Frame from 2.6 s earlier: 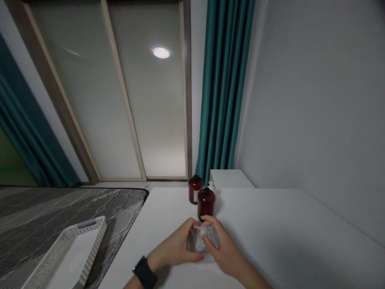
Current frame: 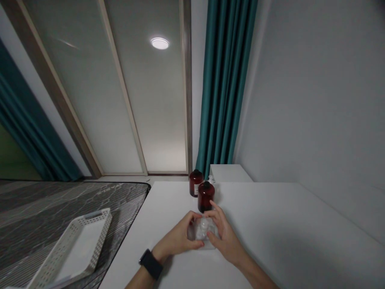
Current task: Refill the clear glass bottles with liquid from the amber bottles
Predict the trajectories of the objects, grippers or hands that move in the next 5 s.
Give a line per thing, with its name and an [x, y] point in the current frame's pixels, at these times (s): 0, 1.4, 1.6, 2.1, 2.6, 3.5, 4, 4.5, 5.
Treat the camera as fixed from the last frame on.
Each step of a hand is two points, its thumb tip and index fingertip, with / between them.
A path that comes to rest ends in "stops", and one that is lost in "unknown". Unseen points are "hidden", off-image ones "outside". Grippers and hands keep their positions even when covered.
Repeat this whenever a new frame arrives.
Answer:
clear square glass bottle: [204, 231] [204, 234] [206, 234] [205, 231] [207, 231] [206, 232] [206, 231] [235, 202] [237, 201]
left hand: [201, 246]/[202, 221] [205, 243]/[204, 222] [206, 244]/[205, 224] [206, 241]/[206, 219] [206, 242]/[204, 215] [204, 240]/[202, 213] [193, 222]/[193, 227] [196, 226]/[196, 230] [196, 227]/[196, 231]
right hand: [207, 230]/[210, 203] [208, 229]/[205, 207] [209, 228]/[206, 207] [209, 228]/[208, 206] [210, 228]/[210, 203] [213, 235]/[210, 208] [213, 240]/[210, 206] [235, 206]/[245, 188] [237, 203]/[247, 189]

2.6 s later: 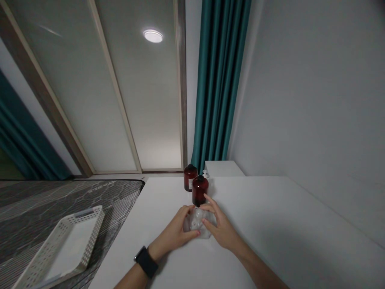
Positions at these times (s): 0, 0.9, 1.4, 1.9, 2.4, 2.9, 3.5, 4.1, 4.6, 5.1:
clear square glass bottle: [200, 222] [199, 223] [199, 222] [227, 194] stops
amber bottle with white label: [200, 191] [200, 191] [200, 191] [200, 191] [200, 191] [200, 191] [199, 192] [199, 219] [195, 213] [193, 212]
left hand: [199, 232]/[197, 208] [197, 231]/[196, 206] [187, 214]/[186, 219] [189, 218]/[189, 222] [190, 219]/[190, 223] [191, 221]/[192, 225] [184, 211]/[187, 212] [195, 227]/[194, 202] [189, 217]/[188, 199] [190, 218]/[187, 197]
right hand: [203, 219]/[203, 195] [206, 226]/[203, 201] [206, 230]/[203, 199] [227, 198]/[237, 181] [230, 195]/[239, 182] [217, 202]/[211, 192] [196, 188]/[205, 172] [205, 216]/[199, 193] [205, 199]/[203, 192] [201, 204]/[199, 193]

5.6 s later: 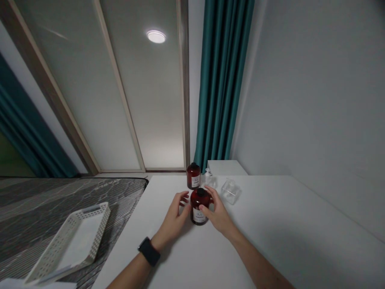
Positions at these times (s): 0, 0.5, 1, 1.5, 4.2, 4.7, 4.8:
amber bottle with white label: [200, 206] [202, 204] [202, 205] [201, 204] [168, 171] stops
amber bottle with white label: [194, 176] [194, 176] [192, 181] [178, 198] [154, 172] stops
left hand: [189, 204]/[190, 193] [195, 171]/[191, 165] [195, 175]/[194, 169] [180, 193]/[180, 182] [157, 183]/[156, 175] stops
right hand: [200, 205]/[204, 187] [203, 203]/[206, 186] [203, 203]/[205, 186] [203, 203]/[204, 187] [170, 183]/[170, 170] stops

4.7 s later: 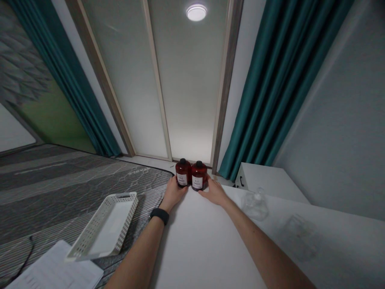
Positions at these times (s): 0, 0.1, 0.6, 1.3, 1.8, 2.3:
left hand: [186, 187]/[185, 178] [186, 187]/[185, 179] [185, 186]/[184, 179] [186, 188]/[172, 171] [191, 200]/[182, 184] [203, 216]/[202, 200]
right hand: [200, 191]/[202, 173] [200, 191]/[202, 174] [200, 191]/[202, 174] [200, 193]/[208, 172] [206, 208]/[215, 182] [221, 231]/[225, 199]

